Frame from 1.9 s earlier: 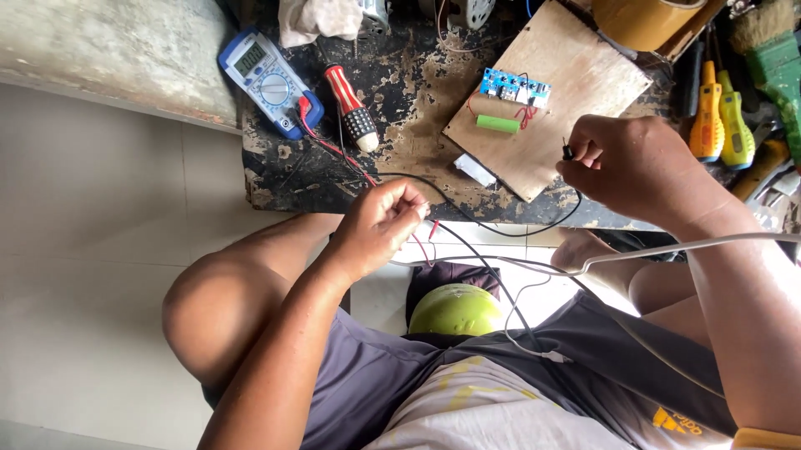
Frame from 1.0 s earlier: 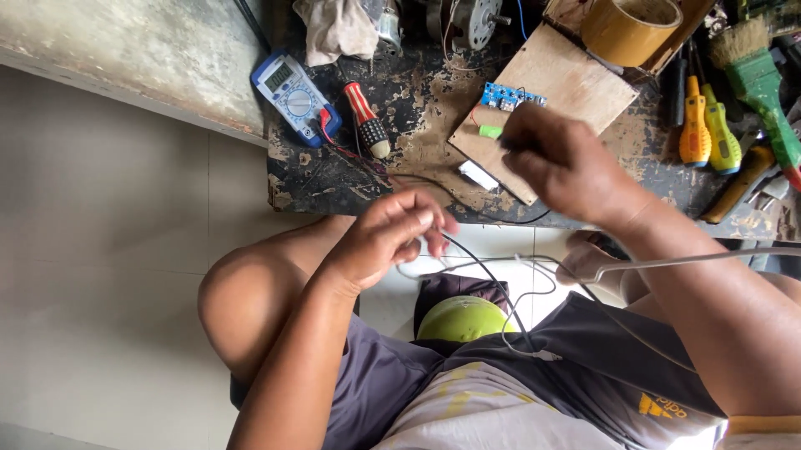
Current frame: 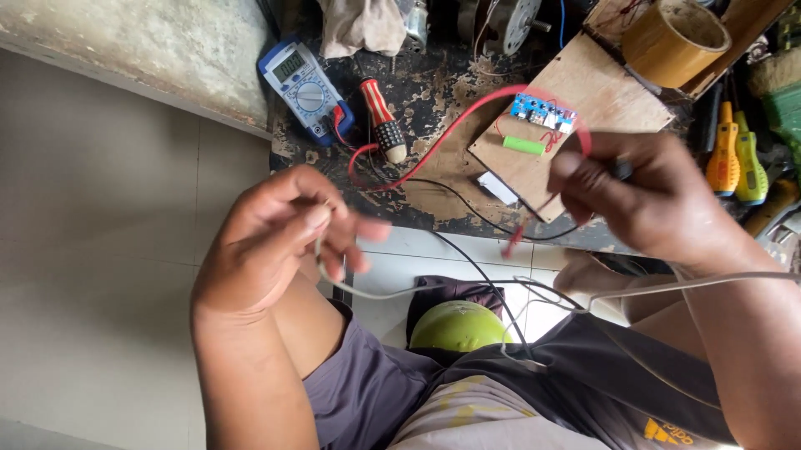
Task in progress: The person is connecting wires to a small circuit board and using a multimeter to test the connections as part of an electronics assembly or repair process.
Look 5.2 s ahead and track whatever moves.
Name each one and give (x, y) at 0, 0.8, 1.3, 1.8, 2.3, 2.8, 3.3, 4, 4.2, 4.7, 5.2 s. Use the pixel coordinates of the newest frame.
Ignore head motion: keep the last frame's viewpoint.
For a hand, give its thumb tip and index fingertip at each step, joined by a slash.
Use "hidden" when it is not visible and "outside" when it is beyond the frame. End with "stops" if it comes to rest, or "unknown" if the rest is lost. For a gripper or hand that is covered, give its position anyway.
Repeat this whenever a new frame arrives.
red multimeter probe: (513, 241) (519, 112) (526, 124) (502, 123) (480, 83) (511, 97) (543, 112) (526, 130) (526, 132) (526, 143) (511, 119)
black multimeter probe: (619, 170) (499, 228) (492, 237) (495, 233) (614, 86) (574, 78) (600, 80) (562, 97) (555, 96) (559, 114) (548, 113)
grey cable with thin wire ends: (363, 294) (421, 219) (447, 234) (443, 236) (421, 205) (428, 207) (439, 209) (443, 213) (441, 211) (435, 213) (434, 214)
left hand: (329, 215)/(331, 223) (483, 121)/(482, 117) (532, 141)/(525, 122) (497, 130)/(495, 121) (479, 94)/(472, 90) (524, 96)/(508, 87) (514, 85)/(525, 85) (497, 97)/(502, 94) (490, 92)/(496, 85) (497, 93)/(506, 80) (499, 87)/(502, 86)
right hand: (555, 167)/(559, 202) (506, 218)/(500, 214) (503, 224)/(483, 215) (511, 220)/(463, 191) (596, 83)/(588, 70) (521, 77)/(527, 76) (551, 68)/(549, 62) (514, 89)/(509, 76) (508, 92)/(504, 77) (502, 112)/(510, 97) (499, 126)/(511, 95)

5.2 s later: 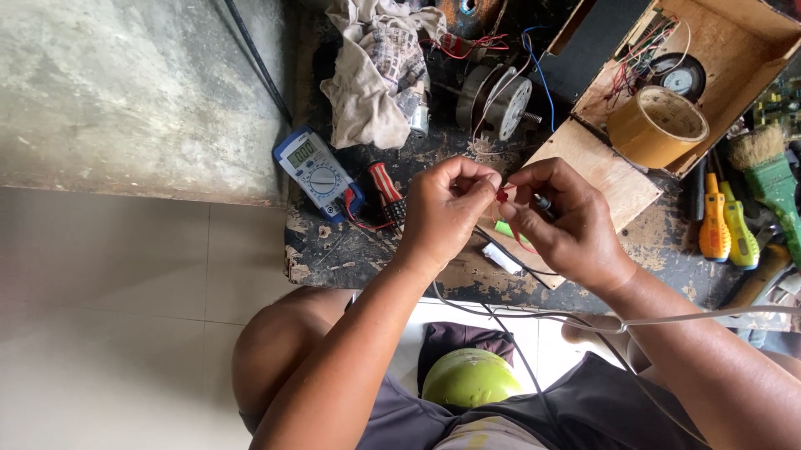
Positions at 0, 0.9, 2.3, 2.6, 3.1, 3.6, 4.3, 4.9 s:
blue circuit board with wired green battery: (504, 228) (504, 228) (504, 228) (504, 228) (504, 228) (504, 228) (511, 220) (530, 194)
red multimeter probe: (507, 206) (494, 214) (493, 219) (491, 220) (500, 221) (558, 172) (533, 205) (533, 205)
black multimeter probe: (541, 201) (531, 198) (532, 200) (531, 200) (537, 207) (559, 192) (590, 173) (590, 173)
grey cable with thin wire ends: (441, 296) (438, 298) (439, 299) (438, 300) (444, 299) (449, 300) (455, 297) (459, 299)
left hand: (495, 180)/(497, 178) (491, 178)/(495, 175) (493, 181)/(494, 179) (489, 182)/(493, 180) (505, 186)/(508, 184) (505, 192)/(502, 197) (506, 199)/(501, 205) (485, 191)/(487, 195)
right hand: (497, 212)/(506, 184) (515, 196)/(505, 174) (511, 195)/(506, 181) (509, 198)/(501, 185) (503, 216)/(503, 189) (562, 182)/(558, 169) (522, 227)/(519, 208) (537, 201)/(532, 192)

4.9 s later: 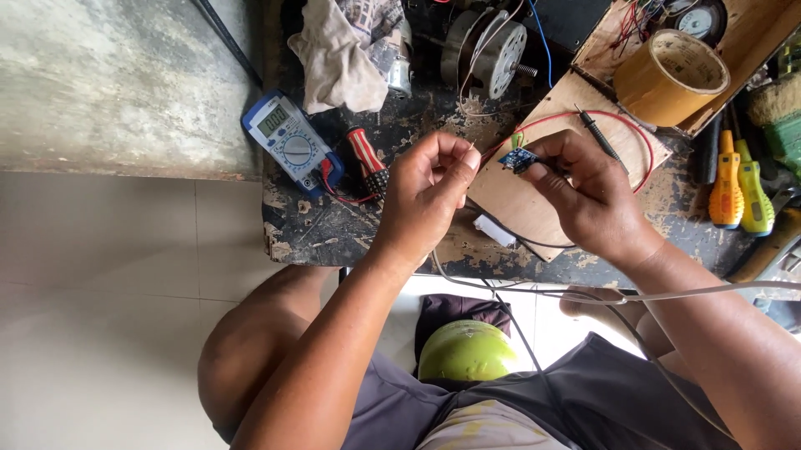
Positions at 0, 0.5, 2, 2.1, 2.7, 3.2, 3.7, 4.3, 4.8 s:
blue circuit board with wired green battery: (521, 160) (487, 159) (498, 105) (493, 109) (510, 127) (493, 149) (483, 150) (481, 154) (476, 147)
right hand: (532, 168)/(527, 158) (489, 186)/(501, 147) (536, 130)/(556, 102) (529, 138)/(554, 108) (560, 128)/(541, 110) (531, 141)/(518, 139) (499, 153)/(496, 147) stops

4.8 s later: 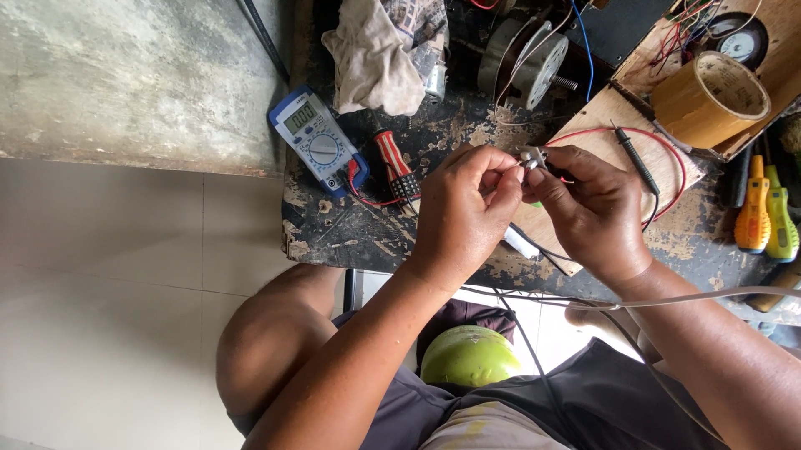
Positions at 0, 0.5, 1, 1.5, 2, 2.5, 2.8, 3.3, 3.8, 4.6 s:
blue circuit board with wired green battery: (533, 161) (538, 162) (537, 167) (536, 170) (531, 177) (536, 172) (535, 173) (534, 172) (529, 176) (545, 157)
left hand: (514, 172)/(513, 172) (507, 165)/(506, 166) (504, 166)/(502, 171) (503, 164)/(500, 170) (492, 166)/(496, 170) (502, 168)/(506, 174) (503, 172)/(505, 176) (503, 170)/(506, 174) (499, 172)/(505, 175) (503, 173)/(508, 168)
right hand: (530, 168)/(528, 163) (537, 166)/(538, 157) (530, 167)/(531, 155) (529, 170)/(527, 155) (523, 172)/(518, 155) (528, 167)/(523, 149) (526, 168)/(522, 153) (524, 167)/(521, 150) (522, 170)/(517, 153) (530, 164)/(533, 146)

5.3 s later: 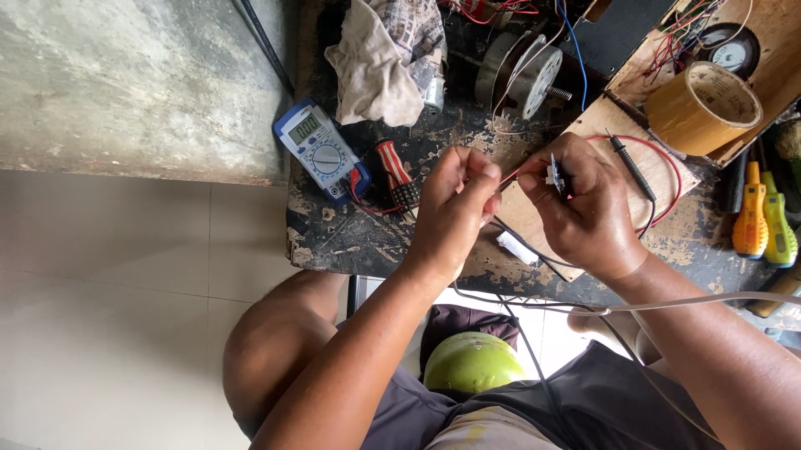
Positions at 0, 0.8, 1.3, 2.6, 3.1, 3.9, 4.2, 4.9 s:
blue circuit board with wired green battery: (557, 175) (550, 157) (537, 169) (531, 164) stops
left hand: (497, 176)/(495, 175) (517, 181)/(519, 180) (520, 180)/(521, 182) (510, 183)/(508, 191) (505, 183)/(506, 189) (509, 184)/(508, 183) stops
right hand: (517, 170)/(523, 165) (533, 171)/(527, 138) (536, 176)/(509, 151) (523, 179)/(505, 154) (521, 177)/(504, 152) (515, 175)/(501, 158) (516, 173)/(503, 154) (518, 174)/(501, 163)

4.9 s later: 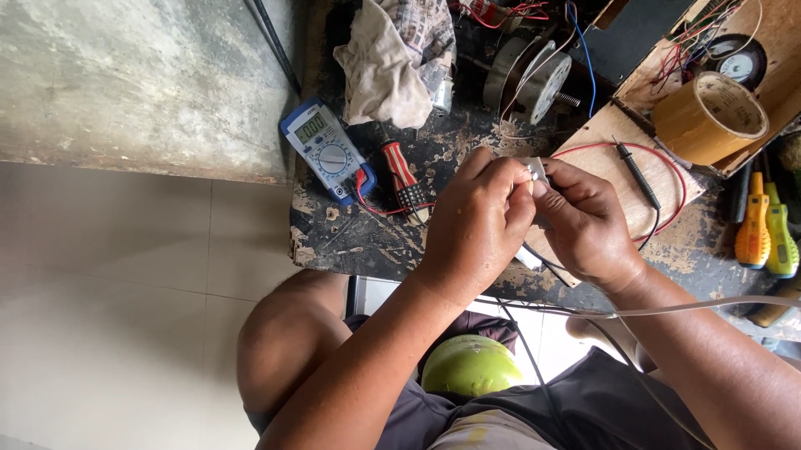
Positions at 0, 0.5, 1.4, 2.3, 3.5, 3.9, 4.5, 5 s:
blue circuit board with wired green battery: (537, 171) (536, 172) (536, 168) (538, 181) (525, 164) (530, 151) (528, 142) (529, 127)
grey cable with thin wire ends: (479, 299) (481, 299) (464, 297) (459, 296) (466, 299) (472, 300) stops
left hand: (522, 185)/(520, 182) (517, 184)/(519, 184) (513, 176)/(514, 174) (517, 175)/(498, 157) (500, 181)/(499, 163) (509, 178)/(504, 164) (502, 172)/(499, 160) (509, 157)/(506, 149)
right hand: (526, 178)/(509, 166) (526, 181)/(513, 161) (538, 181)/(525, 146) (515, 197)/(528, 172) (507, 206)/(513, 203) (513, 184)/(518, 196) (518, 179)/(523, 171) (538, 170)/(536, 172)

